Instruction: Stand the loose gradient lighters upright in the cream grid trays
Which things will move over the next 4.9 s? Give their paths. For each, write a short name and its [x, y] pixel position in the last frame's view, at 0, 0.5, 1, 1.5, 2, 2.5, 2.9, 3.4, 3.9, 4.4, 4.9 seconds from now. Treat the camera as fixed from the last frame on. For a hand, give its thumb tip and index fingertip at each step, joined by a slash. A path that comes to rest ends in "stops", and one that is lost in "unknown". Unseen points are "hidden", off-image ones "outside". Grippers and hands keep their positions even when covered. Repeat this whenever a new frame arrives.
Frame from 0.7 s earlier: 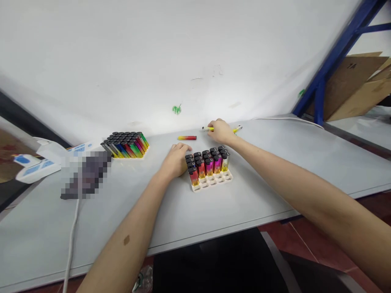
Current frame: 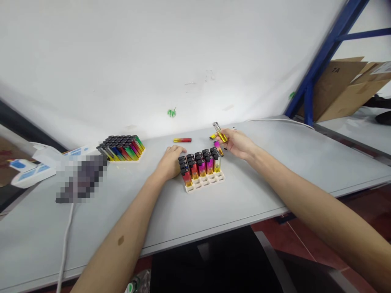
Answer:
silver-gold gradient lighter: [219, 132] [229, 136] [228, 135] [227, 136] [225, 129] [199, 175] [198, 174] [197, 174] stops
magenta-gold gradient lighter: [218, 147] [218, 147] [218, 147] [218, 147] [218, 147] [218, 147] [218, 147] [218, 147] [217, 146] [216, 137] [220, 137]
right hand: [220, 132]/[220, 132] [230, 119]/[229, 137] [226, 127]/[229, 138] [225, 126]/[229, 139] [222, 121]/[225, 127] [195, 180]/[198, 172] [197, 176]/[201, 170] [195, 184]/[206, 183] [216, 142]/[226, 149] [215, 142]/[215, 136] [212, 133]/[217, 136]

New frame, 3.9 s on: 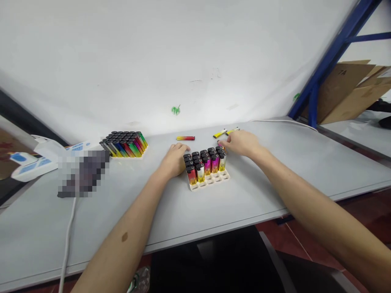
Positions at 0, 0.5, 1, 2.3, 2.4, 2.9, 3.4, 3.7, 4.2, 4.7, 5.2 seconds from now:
magenta-gold gradient lighter: [221, 145] [220, 135] [225, 135] [231, 135] [230, 135] [234, 151] [210, 168] [209, 170] stops
green-gold gradient lighter: [233, 142] [233, 142] [233, 142] [233, 142] [233, 142] [233, 142] [233, 142] [233, 142] [231, 134] [233, 134] [232, 137]
right hand: [220, 140]/[230, 148] [219, 140]/[219, 134] [217, 131]/[222, 135] [230, 126]/[232, 136] [232, 124]/[229, 136] [232, 152]/[233, 144] [210, 170]/[212, 167] [208, 164]/[224, 172] [231, 138]/[233, 142] [228, 126]/[226, 134] [231, 129]/[235, 139]

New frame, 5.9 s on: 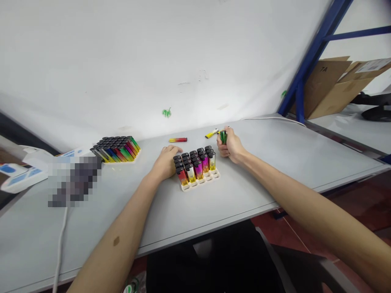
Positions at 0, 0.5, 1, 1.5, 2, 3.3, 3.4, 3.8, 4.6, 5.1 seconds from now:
green-gold gradient lighter: [223, 138] [224, 137] [208, 167] stops
silver-gold gradient lighter: [222, 131] [222, 131] [222, 131] [222, 131] [225, 130] [230, 134] [231, 133] [228, 134] [223, 142] [227, 165]
right hand: [224, 128]/[221, 140] [220, 132]/[223, 137] [209, 170]/[209, 161] [207, 170]/[218, 170] [221, 132]/[221, 134] [228, 118]/[230, 136] [228, 122]/[232, 135] [226, 123]/[230, 137] [218, 137]/[219, 144] [222, 159]/[224, 156]

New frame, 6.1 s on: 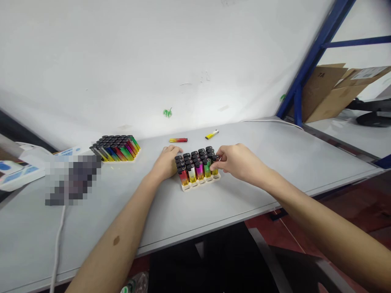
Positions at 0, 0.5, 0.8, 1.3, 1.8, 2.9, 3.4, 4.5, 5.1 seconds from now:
silver-gold gradient lighter: [212, 133] [212, 133] [217, 137] [219, 136] [221, 136] [221, 133] [188, 178] [185, 180] [185, 180]
red-gold gradient lighter: [178, 140] [178, 140] [178, 140] [178, 140] [178, 140] [178, 148] [175, 147] [183, 146] [220, 134]
left hand: [178, 164]/[183, 155] [179, 164]/[183, 156] [180, 163]/[183, 156] [179, 163]/[183, 155] [179, 163]/[183, 156] [178, 149]/[177, 151] [173, 148]/[175, 151] [184, 148]/[186, 144] [178, 160]/[183, 155]
right hand: [211, 168]/[219, 166] [224, 139]/[216, 133] [213, 138]/[218, 139] [217, 133]/[217, 138] [219, 128]/[223, 138] [219, 126]/[219, 131] [189, 180]/[185, 173] [196, 134]/[196, 134] [215, 126]/[214, 127]

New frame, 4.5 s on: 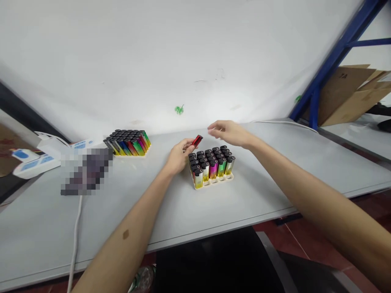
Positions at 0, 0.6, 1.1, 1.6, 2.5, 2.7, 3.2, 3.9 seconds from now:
red-gold gradient lighter: [195, 143] [233, 132] [237, 137] [237, 137] [227, 142] [226, 138] [214, 168] [207, 175]
left hand: [195, 145]/[197, 142] [188, 158]/[192, 152] [187, 161]/[192, 154] [187, 160]/[191, 154] [188, 161]/[191, 154] [188, 161]/[192, 154] [191, 162]/[193, 156] [189, 161]/[193, 157]
right hand: [209, 132]/[208, 132] [228, 125]/[227, 125] [235, 127]/[239, 139] [235, 127]/[239, 140] [223, 137]/[224, 138] [227, 133]/[229, 133] [216, 168]/[217, 159] [215, 149]/[211, 153]

